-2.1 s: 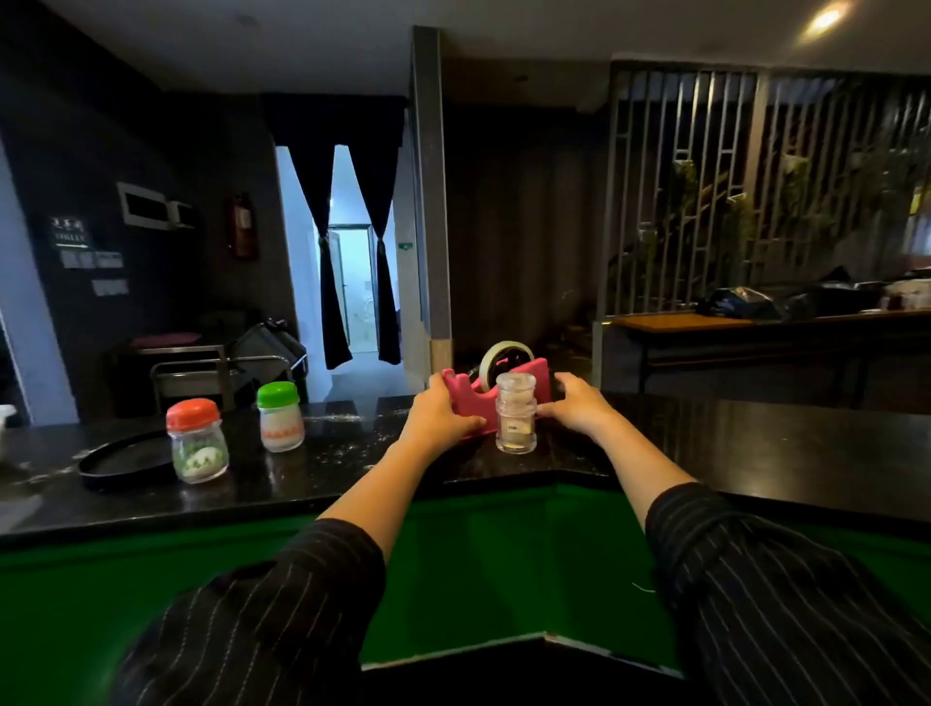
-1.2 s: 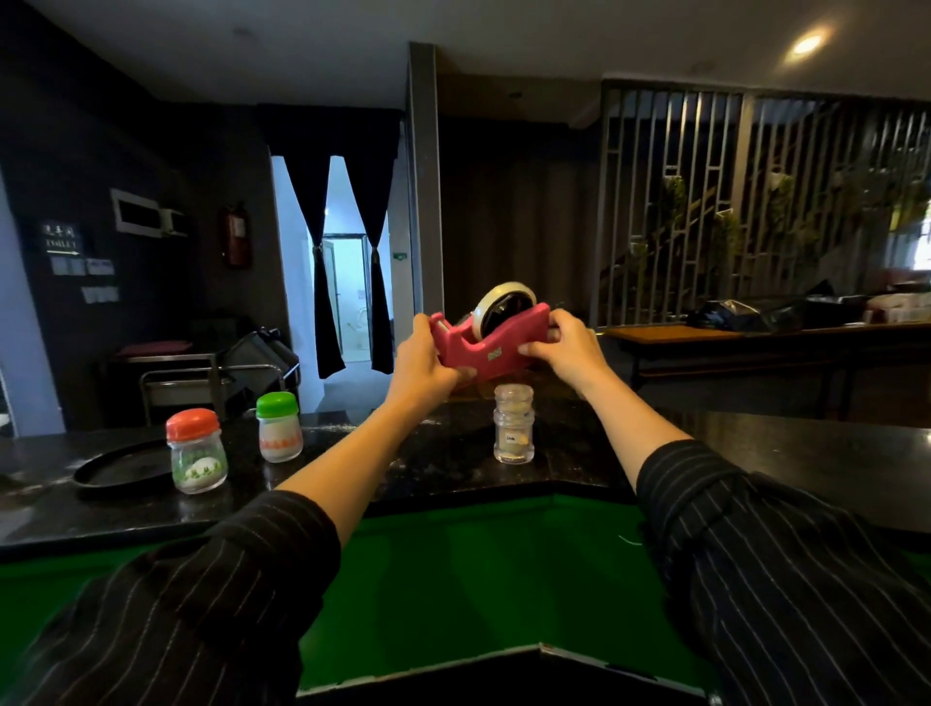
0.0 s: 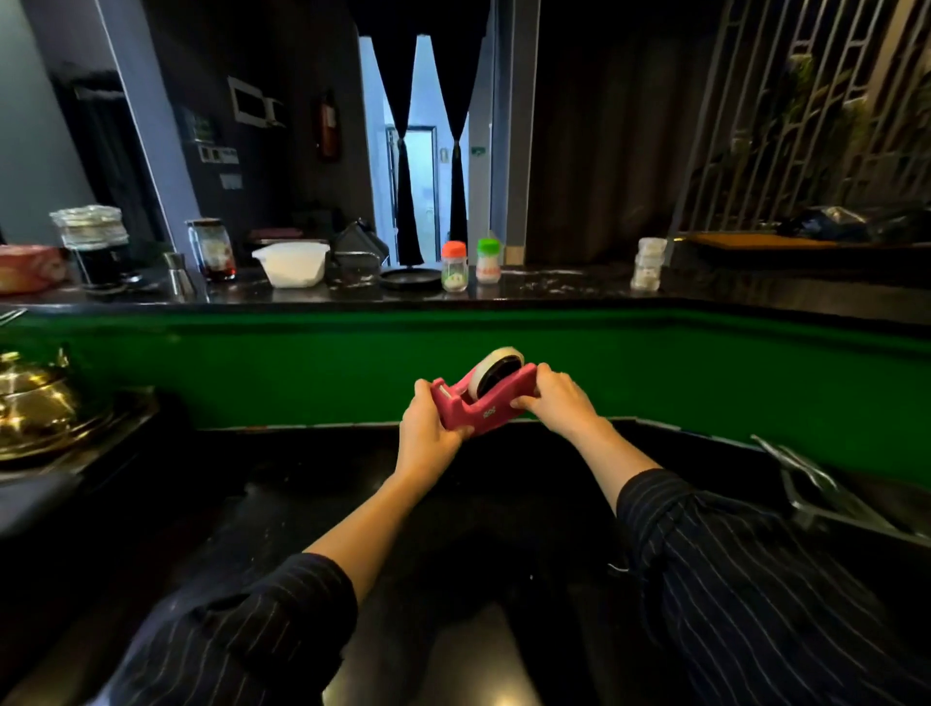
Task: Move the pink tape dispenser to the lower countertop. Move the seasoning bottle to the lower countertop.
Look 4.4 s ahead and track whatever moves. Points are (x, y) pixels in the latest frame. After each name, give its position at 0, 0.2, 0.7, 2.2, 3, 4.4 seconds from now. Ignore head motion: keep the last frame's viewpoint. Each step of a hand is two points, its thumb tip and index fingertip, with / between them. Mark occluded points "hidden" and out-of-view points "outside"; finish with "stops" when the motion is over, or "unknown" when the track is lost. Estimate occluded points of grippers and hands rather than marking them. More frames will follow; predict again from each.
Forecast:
pink tape dispenser: (486, 399) (480, 454) (485, 522) (475, 535) stops
clear ribbed seasoning bottle: (649, 263) (649, 263) (649, 263) (649, 263) (640, 256) (391, 552)
green-capped seasoning bottle: (489, 261) (489, 261) (489, 261) (489, 261) (504, 253) (346, 538)
left hand: (477, 428)/(448, 394) (466, 486)/(442, 452) (467, 551)/(450, 516) (522, 276)/(508, 249) (509, 263)/(492, 233) (353, 560)/(343, 519)
right hand: (511, 401)/(535, 382) (504, 458)/(526, 438) (507, 528)/(526, 510) (606, 273)/(632, 245) (624, 262)/(657, 249) (366, 577)/(394, 544)

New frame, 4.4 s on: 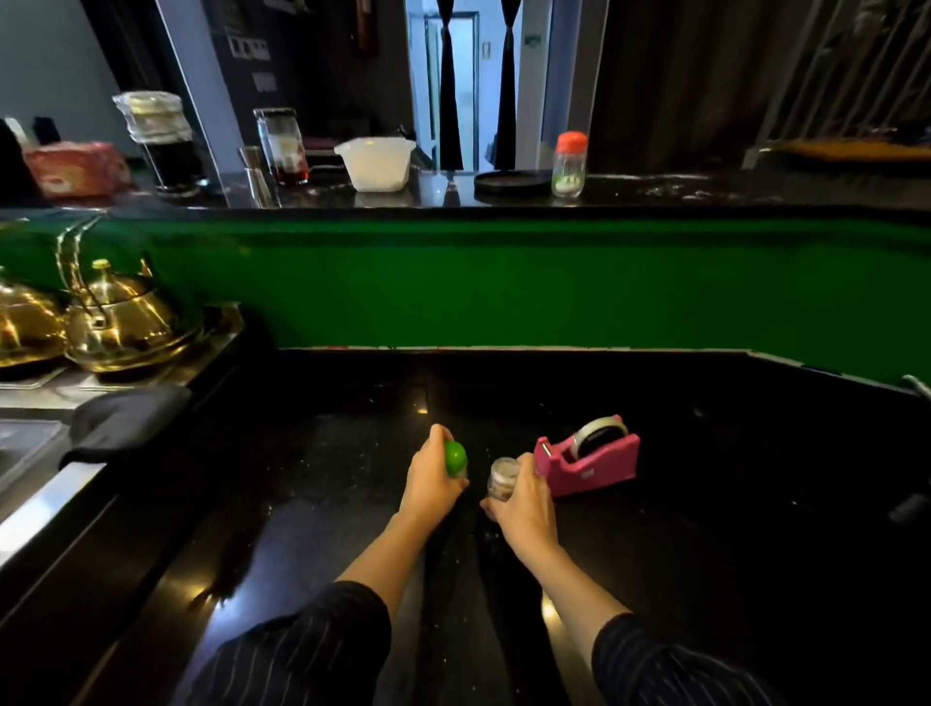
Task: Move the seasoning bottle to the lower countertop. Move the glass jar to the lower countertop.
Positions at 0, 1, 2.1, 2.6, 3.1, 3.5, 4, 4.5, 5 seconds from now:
red-capped seasoning bottle: (569, 164) (569, 164) (562, 154) (450, 171) (354, 362) (368, 451) stops
round black dish: (512, 182) (512, 182) (513, 179) (383, 212) (306, 394) (329, 462) (336, 465) stops
left hand: (464, 484)/(454, 444) (454, 351)/(439, 326) (497, 190)/(499, 191) (378, 237)/(375, 238) (290, 426)/(288, 429) (305, 487)/(311, 488) (300, 419)/(302, 424) (235, 200)/(230, 188) (260, 172)/(248, 165)
right hand: (481, 502)/(508, 471) (497, 343)/(515, 334) (538, 172)/(576, 158) (428, 194)/(469, 168) (339, 383)/(371, 356) (354, 468)/(386, 443) (348, 413)/(385, 385) (277, 224)/(299, 199) (270, 155)/(314, 131)

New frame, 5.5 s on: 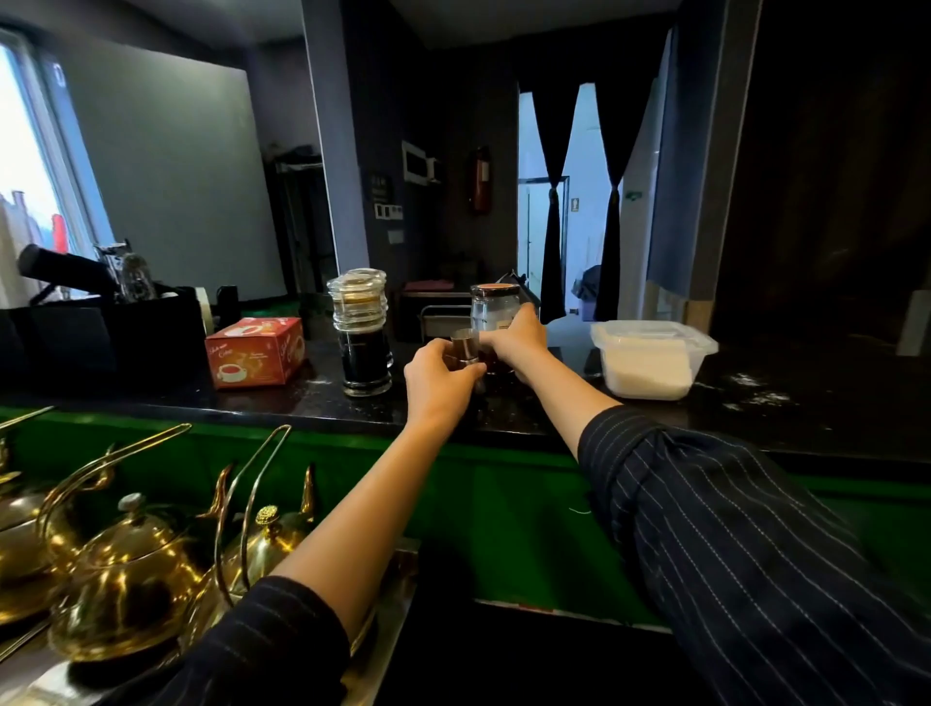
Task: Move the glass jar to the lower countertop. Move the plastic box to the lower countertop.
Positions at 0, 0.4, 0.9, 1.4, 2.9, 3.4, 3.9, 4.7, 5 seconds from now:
steel jigger: (464, 352) (469, 348) (516, 540) outside outside outside stops
glass jar with orange-labelled lid: (496, 323) (519, 318) (621, 431) outside outside outside outside stops
left hand: (479, 361)/(466, 350) (480, 363)/(475, 344) (519, 544)/(497, 542) outside outside outside outside (601, 391)/(554, 318) (595, 390)/(544, 371)
right hand: (473, 339)/(514, 313) (487, 335)/(532, 304) (578, 481)/(641, 418) outside outside outside outside (641, 372)/(663, 314) (629, 364)/(642, 328)

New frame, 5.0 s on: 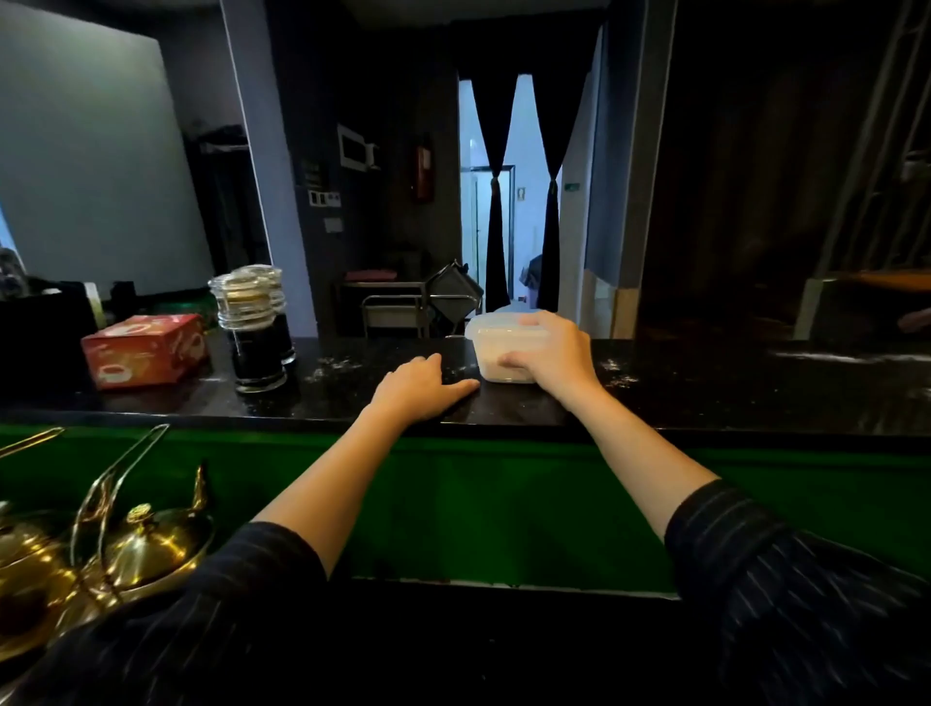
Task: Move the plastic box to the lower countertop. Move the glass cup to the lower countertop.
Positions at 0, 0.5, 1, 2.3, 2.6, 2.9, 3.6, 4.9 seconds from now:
white plastic box: (509, 346) (505, 344) (548, 359) outside outside outside stops
glass cruet of dark sauce with white label: (275, 310) (275, 310) hidden hidden hidden hidden hidden (184, 309)
left hand: (476, 378)/(437, 362) (477, 382)/(433, 356) (521, 385)/(492, 348) outside outside outside (134, 406)/(130, 354) (231, 326)/(199, 299)
right hand: (501, 355)/(517, 321) (499, 343)/(527, 342) (543, 369)/(586, 355) outside outside outside (216, 394)/(282, 343) (230, 343)/(277, 292)

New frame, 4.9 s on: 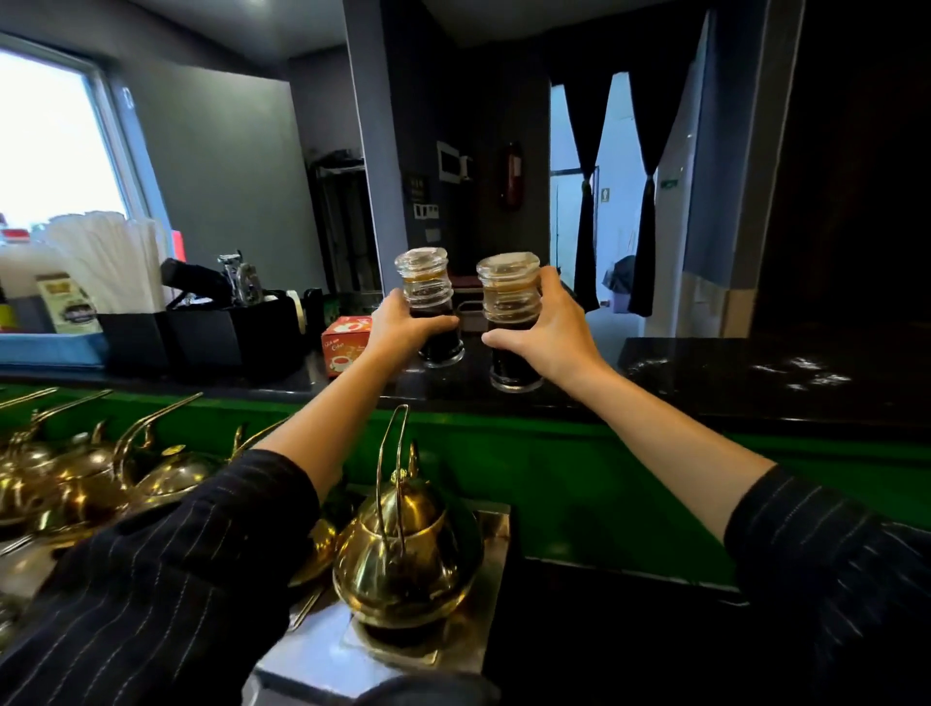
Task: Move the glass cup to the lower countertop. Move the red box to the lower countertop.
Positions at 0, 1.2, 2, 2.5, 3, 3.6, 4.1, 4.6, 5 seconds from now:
glass cruet of dark sauce: (512, 322) outside outside outside outside stops
glass cruet of dark sauce with white label: (431, 307) outside outside outside outside stops
red tea box: (346, 345) (346, 345) (346, 345) (346, 345) (346, 345) (346, 345) (363, 336) (369, 333) (420, 302)

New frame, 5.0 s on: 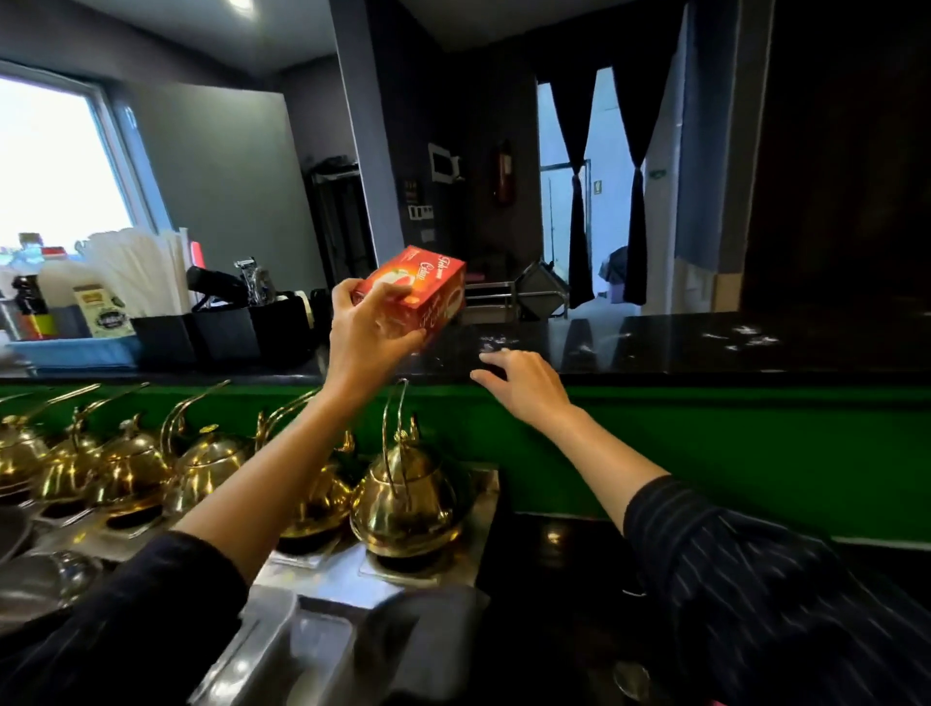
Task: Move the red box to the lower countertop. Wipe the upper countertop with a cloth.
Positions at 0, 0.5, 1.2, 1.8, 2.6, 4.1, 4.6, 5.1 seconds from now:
red tea box: (413, 291) (580, 505) outside outside outside hidden hidden hidden
dark grey cloth: (422, 640) (422, 640) (422, 640) (445, 629) (433, 591) (330, 353) (335, 348) (346, 356)
left hand: (425, 333)/(408, 289) (665, 608)/(620, 540) outside (417, 644)/(413, 609) (399, 579)/(407, 562) (343, 355)/(324, 343) (352, 347)/(345, 345) (352, 347)/(355, 341)
right hand: (472, 371)/(483, 351) (750, 551)/(747, 521) outside (488, 648)/(494, 608) (461, 567)/(472, 552) (370, 361)/(385, 372) (359, 363)/(379, 363) (410, 357)/(425, 364)

